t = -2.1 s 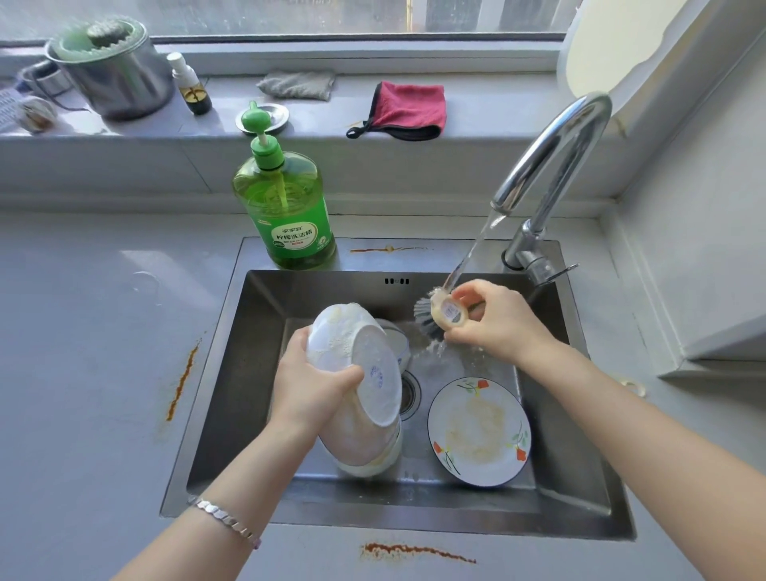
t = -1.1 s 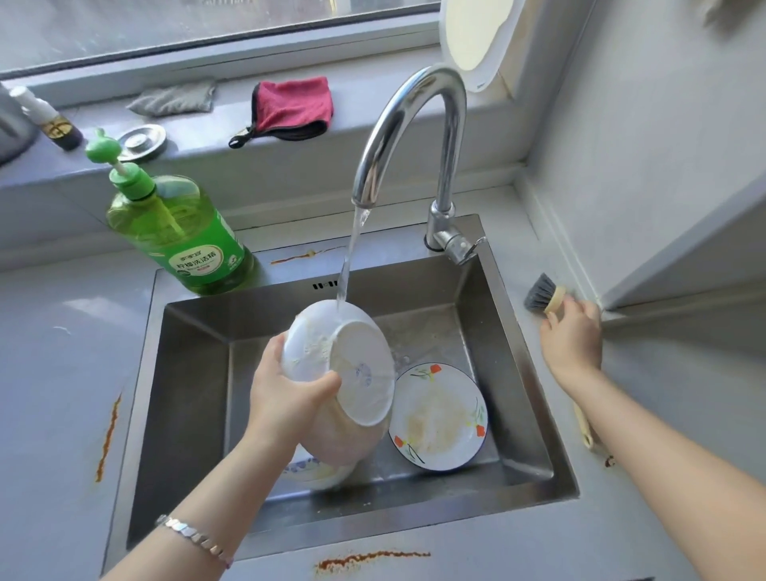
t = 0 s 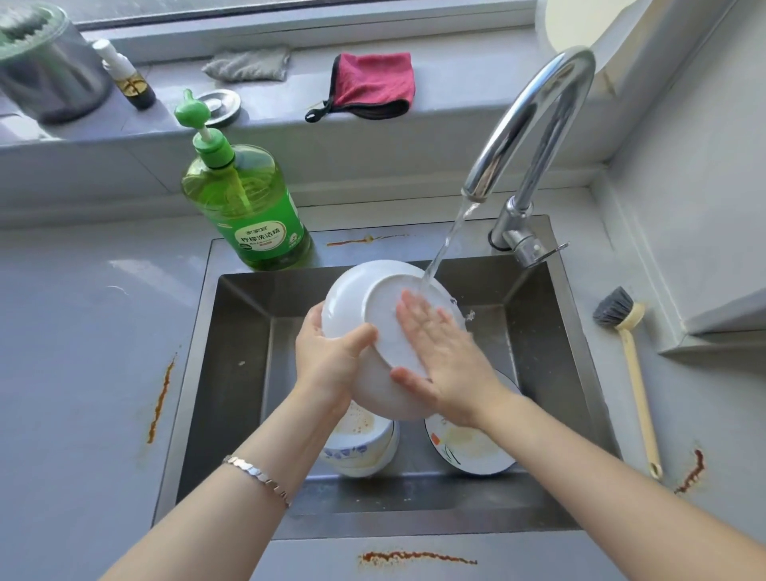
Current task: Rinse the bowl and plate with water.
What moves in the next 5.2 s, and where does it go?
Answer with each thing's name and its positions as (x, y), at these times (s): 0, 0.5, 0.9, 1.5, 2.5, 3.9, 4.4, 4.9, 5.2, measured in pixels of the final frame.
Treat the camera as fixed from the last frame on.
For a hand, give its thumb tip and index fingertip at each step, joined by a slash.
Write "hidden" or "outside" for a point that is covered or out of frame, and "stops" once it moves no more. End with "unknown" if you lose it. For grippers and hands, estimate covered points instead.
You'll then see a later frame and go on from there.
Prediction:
white plate with orange flowers: (393, 339) (405, 346) (449, 316) (445, 298) (399, 322) (398, 356) (387, 352) (390, 357) (411, 370)
left hand: (372, 328)/(351, 299) (396, 331)/(372, 290) (430, 313)/(402, 277) (393, 308)/(385, 322) (333, 312)/(350, 301) (349, 386)/(349, 308) (323, 365)/(349, 306) (344, 398)/(341, 322) (358, 402)/(368, 320)
right hand: (392, 364)/(397, 295) (373, 302)/(355, 259) (483, 320)/(496, 302) (457, 289)/(484, 275) (397, 434)/(359, 370) (435, 419)/(389, 362) (436, 387)/(401, 378) (401, 434)/(385, 393) (381, 363)/(391, 302)

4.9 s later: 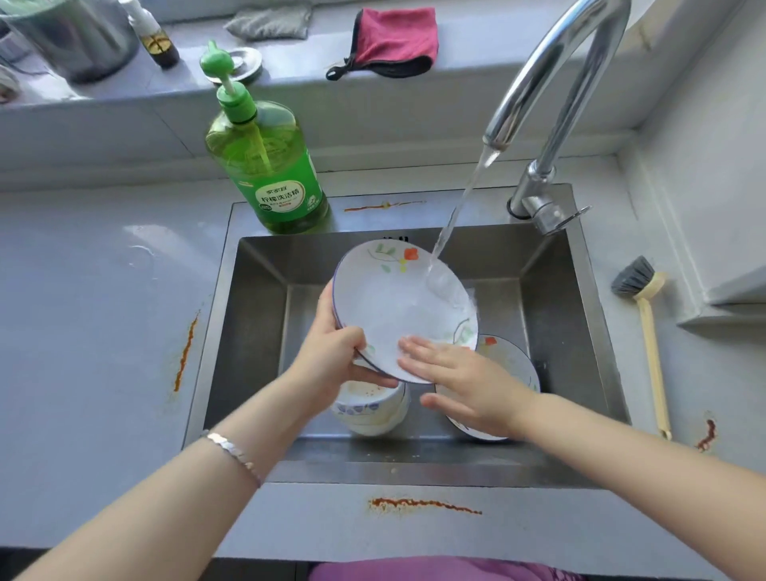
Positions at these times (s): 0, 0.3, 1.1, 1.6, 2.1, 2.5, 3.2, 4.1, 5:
white plate with orange flowers: (405, 311) (425, 321) (437, 314) (439, 289) (435, 321) (447, 344) (408, 330) (417, 376) (494, 372)
white plate with orange flowers: (494, 383) (494, 383) (494, 383) (494, 383) (494, 383) (494, 383) (487, 384) (534, 359) (604, 306)
left hand: (359, 348)/(358, 276) (372, 351)/(384, 274) (387, 327)/(392, 295) (365, 293)/(378, 280) (398, 340)/(383, 301) (392, 377)/(404, 366) (360, 336)/(375, 295) (371, 380)/(375, 332) (464, 392)/(445, 364)
right hand: (413, 383)/(398, 348) (396, 315)/(407, 262) (483, 331)/(472, 322) (494, 295)/(482, 282) (486, 313)/(476, 312) (506, 342)/(495, 339) (494, 350)/(505, 328) (550, 341)/(542, 317) (666, 314)/(663, 295)

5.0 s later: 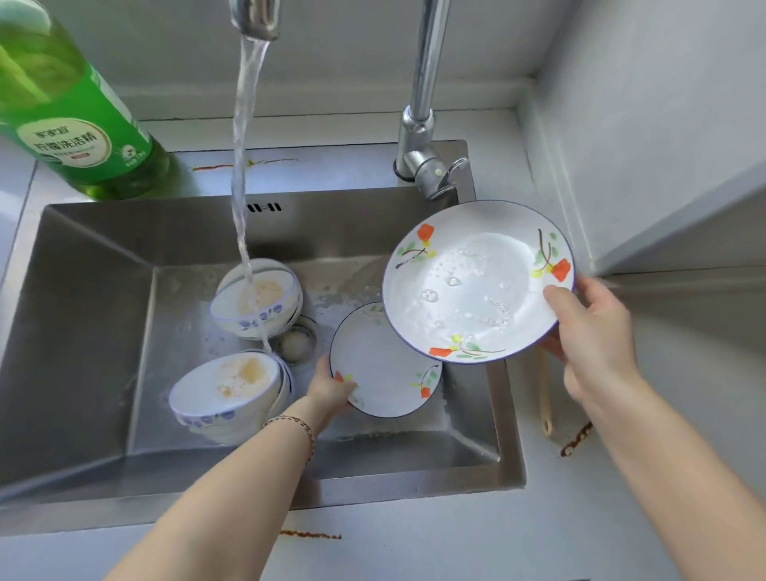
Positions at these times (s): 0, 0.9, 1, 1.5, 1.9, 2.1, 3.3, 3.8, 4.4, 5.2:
white plate with orange flowers: (385, 359) (238, 382) stops
white plate with orange flowers: (478, 281) (224, 284) (236, 271) (227, 261) (214, 262) (201, 258) (149, 293) (239, 259) (218, 259) (234, 253)
left hand: (355, 384)/(338, 353) (113, 284)/(149, 272) (129, 267)/(164, 259) (117, 246)/(160, 240) (97, 240)/(143, 237) (73, 236)/(117, 230) (97, 282)/(105, 279) (266, 315)/(258, 245) (253, 263)/(253, 186) (231, 165)/(255, 138)
right hand: (547, 287)/(547, 265) (262, 277)/(287, 222) (212, 272)/(241, 210) (168, 306)/(152, 246) (148, 268)/(161, 203) (276, 235)/(302, 184) (150, 342)/(184, 325) (301, 229)/(299, 234) (278, 231)/(270, 234) (272, 220)/(275, 230)

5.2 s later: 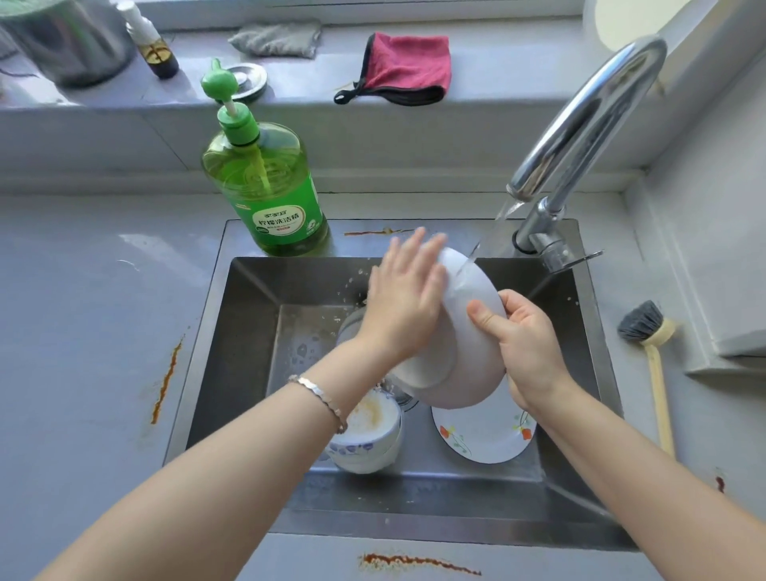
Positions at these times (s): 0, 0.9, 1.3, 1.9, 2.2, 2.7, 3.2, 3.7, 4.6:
white plate with orange flowers: (443, 327) (467, 351) (393, 356) (426, 369) (437, 350) (477, 391) (520, 424) (500, 407) (483, 425)
left hand: (442, 260)/(441, 232) (431, 336)/(407, 320) (353, 344)/(350, 343) (372, 341)/(378, 316) (353, 312)/(377, 307) (371, 382)/(372, 373) (364, 417)/(368, 409) (387, 431)/(388, 416) (307, 435)/(312, 419)
right hand: (465, 301)/(472, 311) (529, 348)/(512, 344) (433, 332)/(453, 316) (480, 370)/(479, 346) (490, 342)/(485, 324) (496, 330)/(486, 309) (543, 384)/(543, 376) (522, 409)/(528, 401) (381, 423)/(399, 428)

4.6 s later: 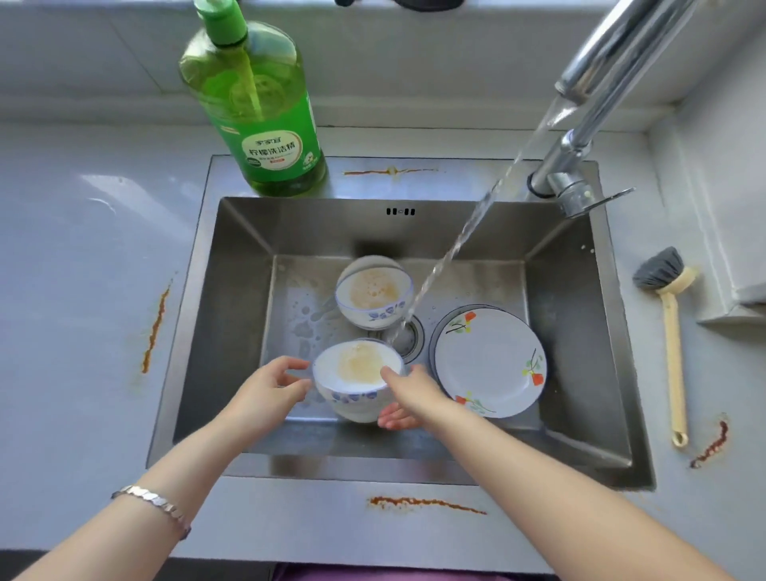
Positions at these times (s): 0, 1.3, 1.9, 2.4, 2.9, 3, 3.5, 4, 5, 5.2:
white bowl with blue pattern: (357, 375) (410, 267) (371, 286) (364, 280) (337, 299) (327, 290) (271, 285) (393, 287) (393, 310) (379, 286)
left hand: (306, 382)/(311, 367) (350, 242)/(354, 223) (328, 234)/(339, 245) (316, 262)/(315, 231) (303, 268)/(326, 239) (300, 258)/(324, 220) (261, 253)/(259, 211) (366, 230)/(369, 220) (351, 290)/(372, 255) (342, 260)/(350, 246)
right hand: (382, 372)/(399, 378) (409, 359)/(350, 305) (428, 340)/(412, 350) (389, 352)/(362, 347) (424, 293)/(384, 288) (442, 320)/(404, 306) (441, 356)/(414, 322) (443, 328)/(406, 318) (448, 307)/(409, 293) (380, 362)/(402, 342)

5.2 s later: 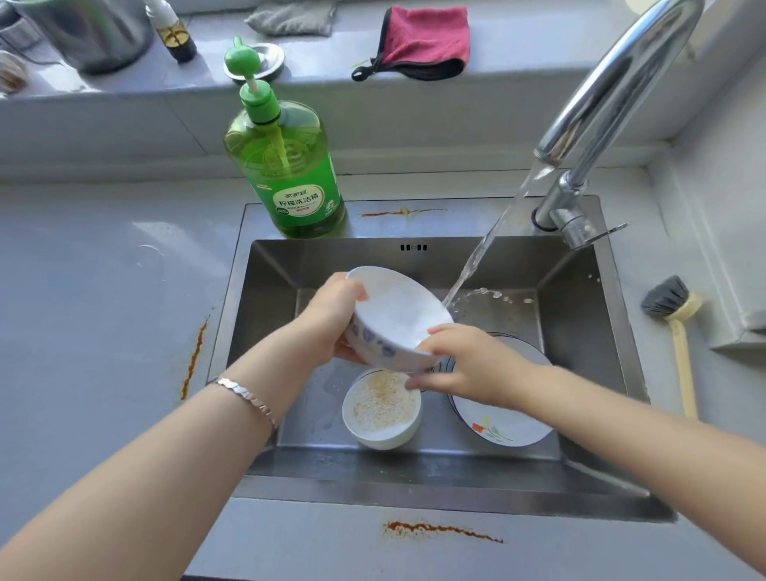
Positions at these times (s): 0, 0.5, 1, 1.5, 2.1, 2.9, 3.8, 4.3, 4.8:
white bowl with blue pattern: (396, 320) (449, 276) (472, 260) (495, 275) (485, 276) (465, 318) (516, 376) (512, 385) (506, 392)
plain white bowl: (382, 407) (382, 407) (382, 407) (382, 407) (382, 407) (382, 407) (382, 407) (382, 407) (354, 403)
left hand: (363, 298)/(369, 284) (448, 318)/(420, 269) (456, 251)/(422, 219) (446, 225)/(461, 244) (505, 315)/(463, 263) (401, 336)/(406, 348) (370, 393)/(377, 392) (331, 405)/(340, 402) (308, 407)/(317, 401)
right hand: (398, 389)/(419, 371) (473, 262)/(461, 284) (495, 237)/(480, 259) (525, 242)/(505, 250) (527, 248)/(498, 256) (482, 291)/(483, 316) (508, 446)/(524, 434) (485, 418)/(488, 413) (411, 422)/(406, 409)

